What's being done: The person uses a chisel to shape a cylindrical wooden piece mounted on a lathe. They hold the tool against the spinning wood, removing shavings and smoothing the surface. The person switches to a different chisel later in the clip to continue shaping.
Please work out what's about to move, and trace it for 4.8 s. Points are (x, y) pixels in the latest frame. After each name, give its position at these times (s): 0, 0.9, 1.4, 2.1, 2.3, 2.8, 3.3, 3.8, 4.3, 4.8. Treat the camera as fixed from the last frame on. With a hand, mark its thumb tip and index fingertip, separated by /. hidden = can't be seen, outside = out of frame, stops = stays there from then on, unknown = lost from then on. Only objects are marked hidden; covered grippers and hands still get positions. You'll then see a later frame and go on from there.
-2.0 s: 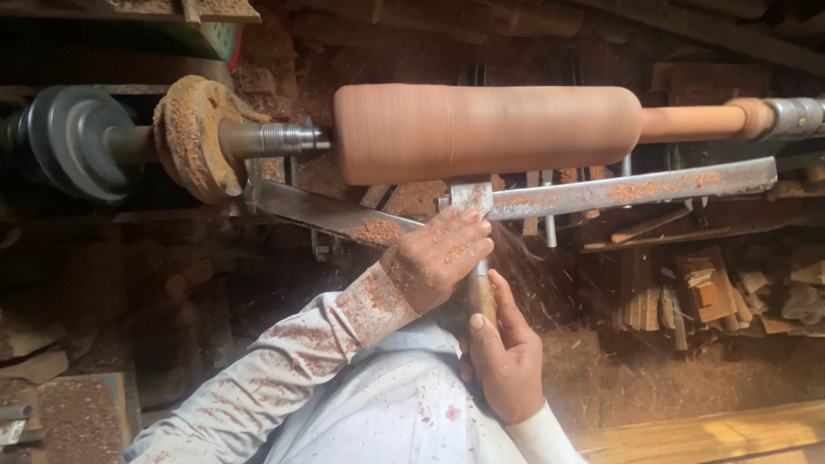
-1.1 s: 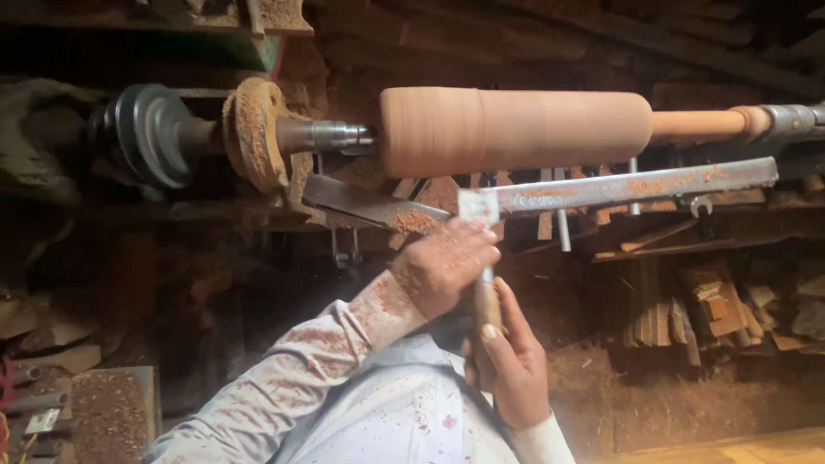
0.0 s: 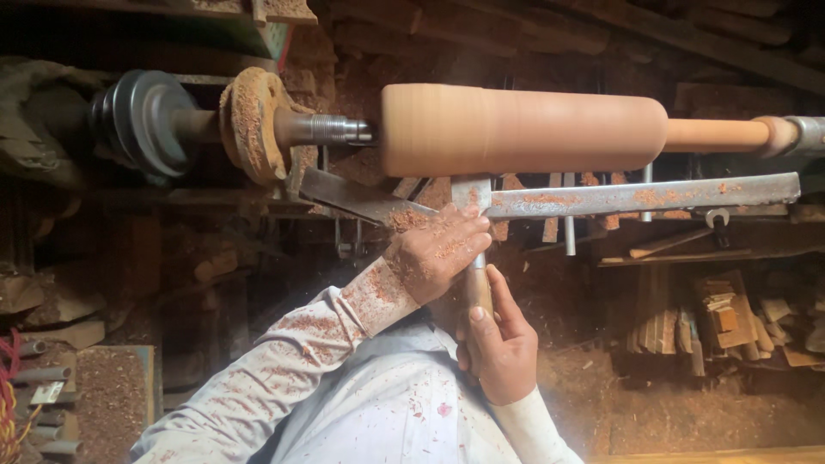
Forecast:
wide flat chisel with wooden handle: (477, 263) (473, 269) (472, 265) (482, 260) (483, 260) (485, 259) (488, 261) (479, 267) (420, 282) (430, 272)
left hand: (467, 252)/(482, 237) (462, 258)/(479, 243) (461, 256)/(479, 240) (472, 249)/(490, 232) (474, 249)/(491, 233) (475, 250)/(491, 233) (476, 250)/(493, 233) (467, 260)/(483, 243) (408, 276)/(422, 262) (418, 264)/(433, 248)
right hand: (474, 312)/(485, 270) (469, 315)/(483, 272) (469, 315)/(483, 272) (480, 308)/(493, 267) (481, 307)/(492, 266) (482, 305)/(492, 266) (485, 308)/(496, 268) (479, 313)/(491, 270) (425, 331)/(435, 287) (431, 315)/(443, 276)

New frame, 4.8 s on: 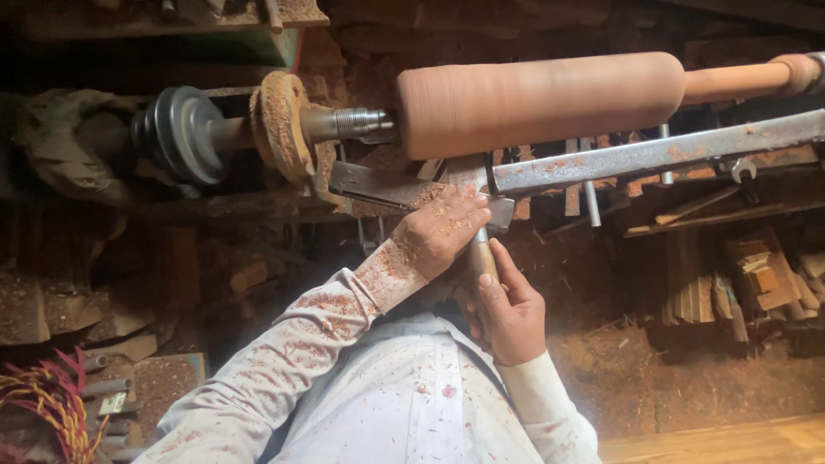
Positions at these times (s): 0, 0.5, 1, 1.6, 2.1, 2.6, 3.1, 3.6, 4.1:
wide flat chisel with wooden handle: (478, 238) (476, 237) (463, 237) (456, 235) (450, 238) (439, 241) (425, 243) (419, 244) (417, 245)
left hand: (467, 230)/(482, 213) (467, 229)/(483, 209) (451, 228)/(467, 208) (442, 228)/(458, 208) (437, 229)/(452, 209) (426, 232)/(439, 214) (412, 233)/(425, 216) (404, 234)/(417, 216) (404, 234)/(415, 217)
right hand: (483, 280)/(489, 244) (480, 279)/(489, 243) (465, 279)/(476, 242) (457, 279)/(470, 243) (450, 281)/(464, 245) (438, 284)/(456, 249) (425, 286)/(443, 249) (420, 287)/(438, 250) (417, 289)/(435, 251)

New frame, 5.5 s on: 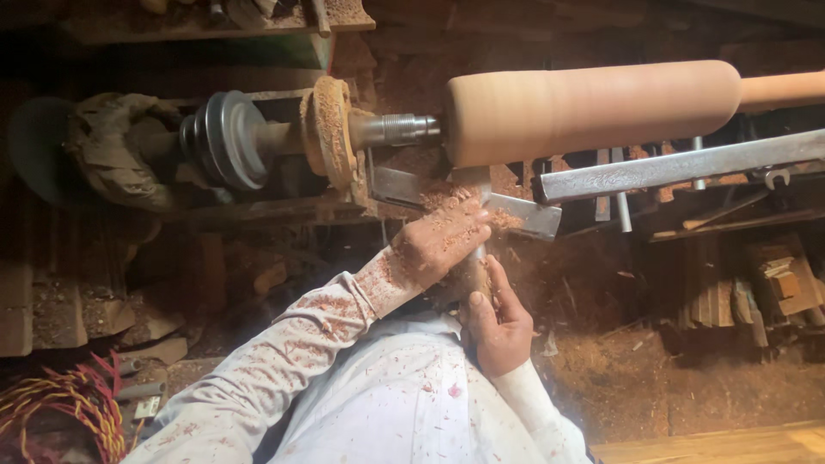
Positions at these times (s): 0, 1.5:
wide flat chisel with wooden handle: (476, 253) (495, 251)
left hand: (465, 244)/(482, 226) (489, 237)/(506, 222)
right hand: (474, 298)/(490, 260) (493, 295)/(508, 258)

